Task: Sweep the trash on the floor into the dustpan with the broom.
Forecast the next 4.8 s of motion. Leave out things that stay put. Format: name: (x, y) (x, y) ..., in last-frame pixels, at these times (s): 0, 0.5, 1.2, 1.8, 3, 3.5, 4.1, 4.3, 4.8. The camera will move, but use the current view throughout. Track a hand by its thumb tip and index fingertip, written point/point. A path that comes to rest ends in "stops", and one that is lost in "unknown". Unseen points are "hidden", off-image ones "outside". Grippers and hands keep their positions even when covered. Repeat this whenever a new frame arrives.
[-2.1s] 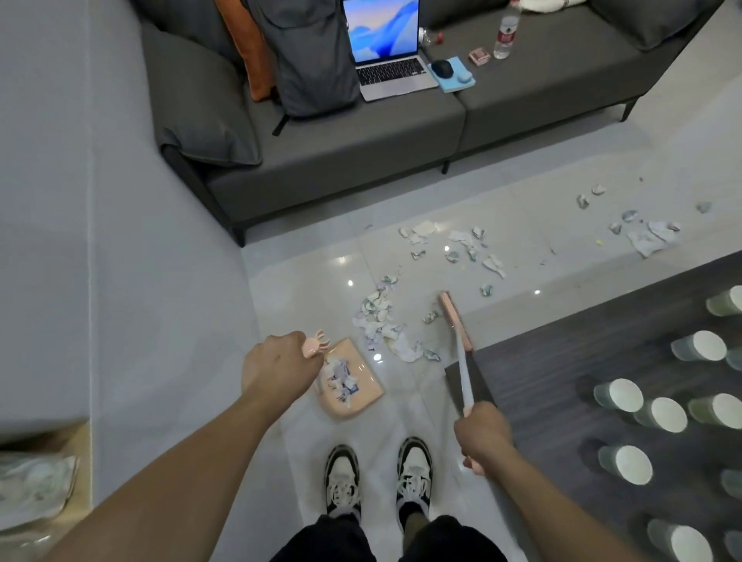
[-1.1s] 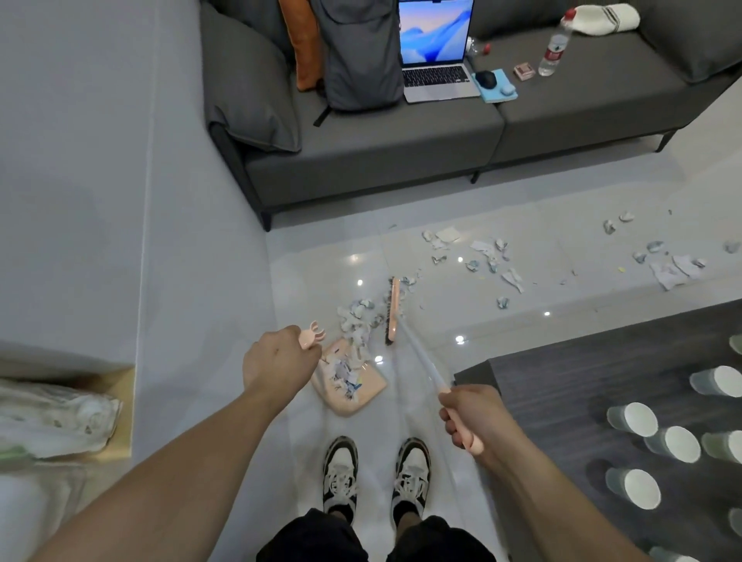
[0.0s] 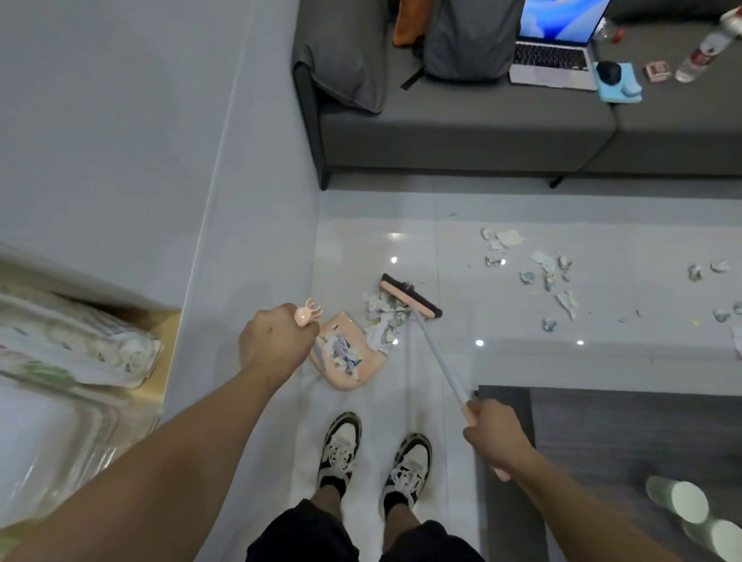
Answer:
pink broom with pale handle: (431, 344) (395, 400) (400, 402) (449, 315) (425, 369) (418, 319) (430, 458) (422, 478) (428, 445)
pink long-handled dustpan: (345, 352) (338, 366) (335, 371) (359, 363) (378, 433) (374, 421) (362, 473) (348, 506) (343, 536)
pile of crumpled paper scraps: (383, 321) (345, 360) (338, 364) (360, 357) (371, 418) (369, 414) (357, 457) (347, 486) (341, 516)
left hand: (308, 320)/(295, 327) (307, 333)/(294, 342) (309, 328)/(295, 335) (318, 318)/(303, 326) (314, 435)/(307, 456) (317, 459)/(311, 483) (293, 471)/(288, 490) (289, 509)/(281, 532) (275, 553)/outside
right hand: (477, 431)/(474, 420) (453, 510)/(442, 485) (453, 516)/(449, 477) (495, 384)/(490, 364) (508, 411)/(494, 389) (479, 347)/(474, 348) (525, 497)/(502, 474) (534, 529)/(511, 507) (490, 494)/(480, 475)

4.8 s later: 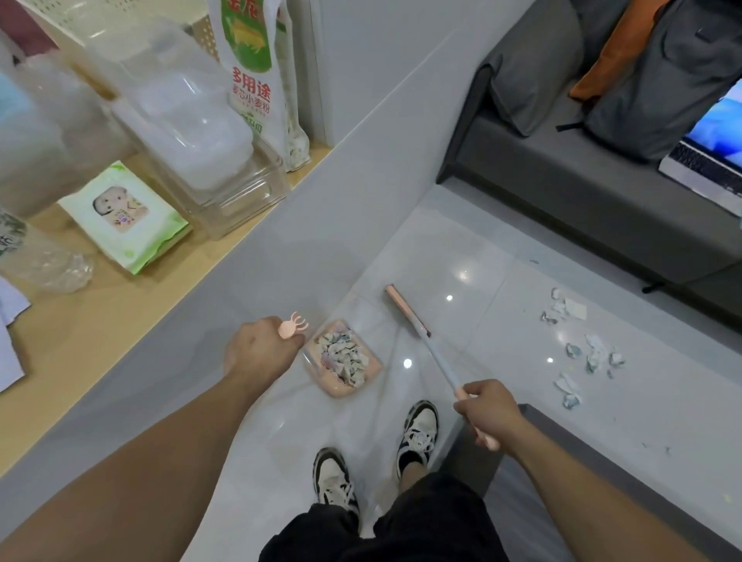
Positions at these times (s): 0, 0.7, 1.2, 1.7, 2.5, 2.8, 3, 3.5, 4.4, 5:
pink broom with pale handle: (434, 352) (399, 387) (419, 355) (411, 378) (340, 538) (403, 466) (451, 400) (563, 305) (630, 183) (690, 257)
pink long-handled dustpan: (342, 359) (336, 371) (343, 389) (314, 427) (269, 491) (328, 423) (383, 369) (515, 269) (565, 167) (615, 181)
pile of crumpled paper scraps: (343, 356) (335, 368) (344, 385) (314, 424) (269, 488) (328, 423) (384, 368) (517, 269) (566, 167) (615, 180)
left hand: (296, 333)/(280, 346) (292, 339)/(277, 353) (285, 368)/(268, 384) (246, 424)/(229, 445) (230, 455)/(209, 476) (276, 388)/(253, 409) (333, 330)/(308, 349) (483, 222)/(460, 229) (546, 133)/(528, 133) (605, 148)/(588, 144)
right hand: (463, 410)/(461, 399) (471, 465)/(462, 455) (461, 407)/(463, 396) (460, 430)/(456, 423) outside (460, 561)/(457, 528) (498, 499)/(493, 483) (587, 373)/(584, 368) (649, 219)/(637, 223) (707, 301)/(701, 303)

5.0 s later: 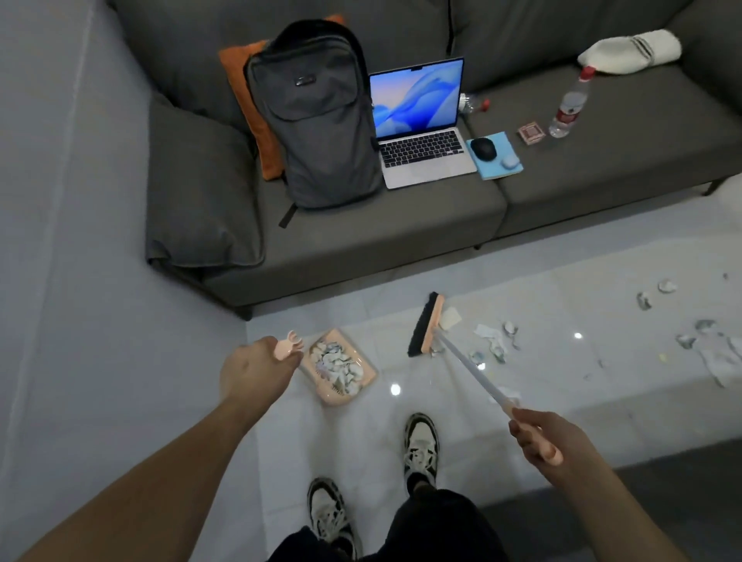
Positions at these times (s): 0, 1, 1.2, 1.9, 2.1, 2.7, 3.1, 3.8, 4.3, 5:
pink broom with pale handle: (464, 360) (471, 395) (417, 398) (355, 439) (340, 464) (332, 466) (326, 459) (402, 382) (491, 434) (552, 363)
pink long-handled dustpan: (336, 367) (404, 296) (382, 290) (340, 341) (325, 361) (308, 387) (300, 386) (338, 349) (406, 343) (460, 324)
pile of crumpled paper scraps: (336, 366) (405, 294) (383, 288) (342, 340) (326, 360) (311, 385) (303, 384) (338, 349) (405, 342) (461, 323)
cluster of torn white paper scraps: (487, 342) (487, 342) (487, 342) (487, 342) (487, 342) (487, 342) (487, 342) (440, 352) (468, 341) (525, 339)
left hand: (296, 349)/(276, 362) (374, 260)/(358, 268) (360, 258)/(347, 263) (315, 291)/(301, 292) (290, 310)/(276, 310) (279, 322)/(267, 318) (274, 320)/(262, 317) (332, 294)/(318, 292) (409, 289)/(396, 286) (465, 261)/(446, 260)
right hand: (511, 414)/(509, 417) (490, 491)/(495, 481) (402, 482)/(408, 473) (293, 554)/(293, 544) outside (298, 541)/(293, 540) (273, 547)/(273, 542) (357, 455)/(355, 446) (445, 474)/(447, 467) (520, 407)/(535, 406)

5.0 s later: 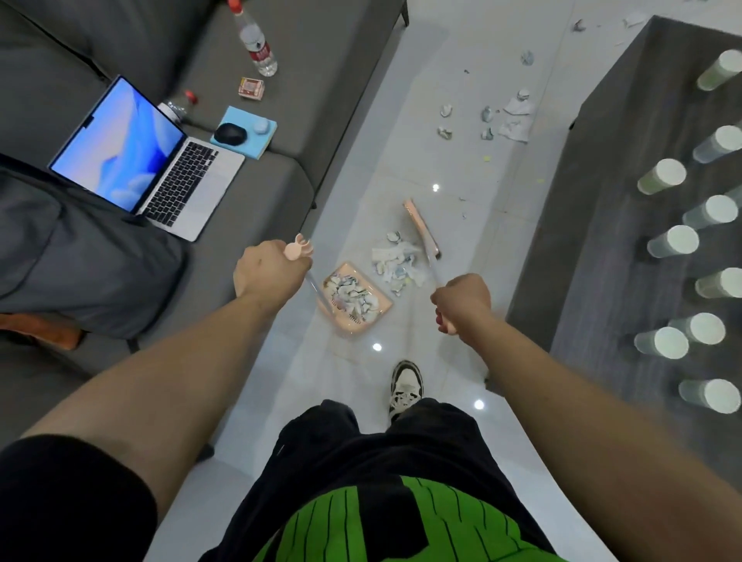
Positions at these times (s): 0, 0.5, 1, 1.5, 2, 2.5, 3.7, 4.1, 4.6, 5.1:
pink broom with pale handle: (430, 258) (392, 284) (343, 322) (346, 311) (365, 321) (298, 328) (357, 279) (346, 320) (346, 350) (345, 363)
pink long-handled dustpan: (352, 299) (327, 294) (311, 307) (308, 307) (294, 318) (276, 322) (292, 347) (286, 374) (270, 392) (268, 399)
pile of crumpled paper scraps: (351, 298) (327, 293) (311, 304) (312, 301) (296, 313) (277, 318) (291, 345) (285, 371) (269, 389) (269, 395)
cluster of torn white paper scraps: (399, 264) (366, 269) (330, 306) hidden hidden hidden hidden hidden hidden hidden
left hand: (303, 254)/(291, 266) (287, 263)/(274, 271) (275, 269)/(264, 275) (278, 268)/(268, 273) (254, 280)/(238, 283) (242, 283)/(228, 290) (229, 338)/(221, 353) (220, 369)/(213, 387) (209, 374)/(203, 382) (213, 390)/(207, 400)
right hand: (444, 306)/(450, 298) (416, 355)/(411, 353) (373, 384)/(371, 371) (377, 370)/(379, 360) (375, 367)/(375, 356) (312, 372)/(312, 371) (396, 309)/(392, 308) (410, 345)/(403, 349) (414, 391)/(405, 382) (422, 401)/(415, 389)

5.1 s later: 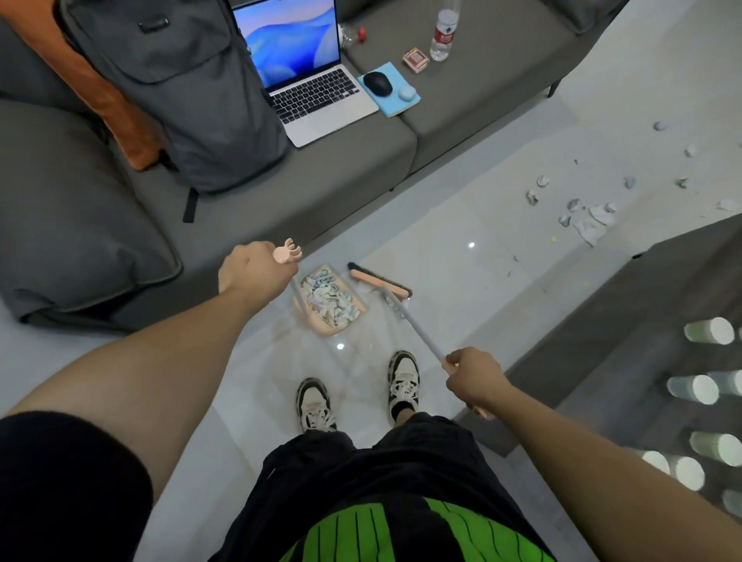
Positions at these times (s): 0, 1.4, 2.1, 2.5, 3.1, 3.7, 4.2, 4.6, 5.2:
pink broom with pale handle: (403, 313) (375, 288) (356, 300) (389, 286) (444, 261) (370, 295) (392, 287) (500, 227) (684, 96)
pink long-handled dustpan: (328, 301) (341, 272) (339, 280) (353, 268) (358, 264) (337, 271) (352, 264) (464, 205) (650, 69)
pile of crumpled paper scraps: (330, 299) (342, 271) (339, 278) (354, 266) (360, 260) (340, 269) (353, 264) (465, 203) (652, 66)
left hand: (290, 264)/(278, 270) (312, 230)/(297, 232) (313, 221)/(293, 231) (325, 214)/(305, 220) (326, 209)/(307, 216) (294, 228)/(275, 239) (317, 213)/(297, 222) (435, 150)/(409, 163) outside/(594, 24)
right hand: (460, 380)/(451, 370) (391, 343)/(388, 338) (384, 364)/(379, 356) (430, 350)/(425, 338) (477, 314)/(475, 305) (403, 353)/(397, 344) (432, 353)/(429, 338) (519, 293)/(519, 278) (697, 152)/(689, 143)

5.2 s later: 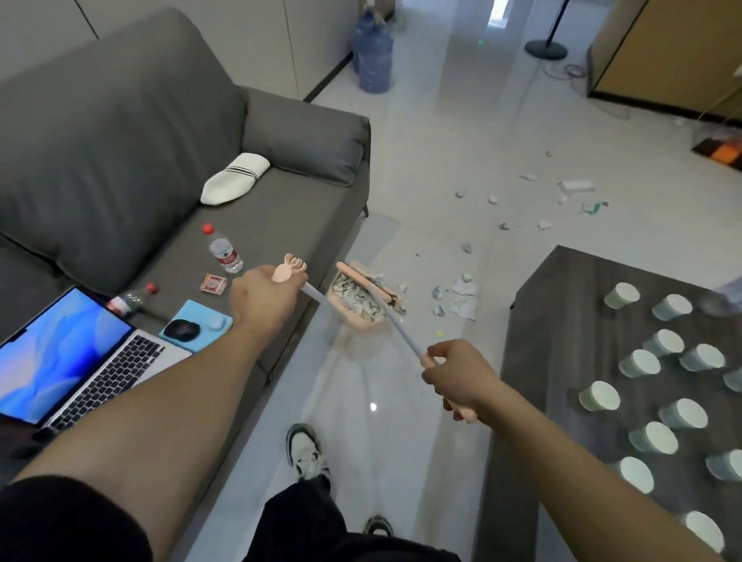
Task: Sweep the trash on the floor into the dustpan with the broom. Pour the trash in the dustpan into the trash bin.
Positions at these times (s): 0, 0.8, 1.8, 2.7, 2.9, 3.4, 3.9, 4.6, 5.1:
pink broom with pale handle: (394, 322) (464, 143) (627, 78) outside outside outside outside outside outside
pink long-handled dustpan: (358, 300) (450, 125) (620, 69) outside outside outside outside outside outside
pile of crumpled paper scraps: (358, 298) (451, 123) (620, 68) outside outside outside outside outside outside
left hand: (300, 268)/(286, 290) (430, 91)/(411, 108) (615, 41)/(599, 50) outside outside outside outside outside outside
right hand: (435, 373)/(426, 359) (473, 176)/(475, 178) (626, 96)/(628, 100) outside outside outside outside outside outside

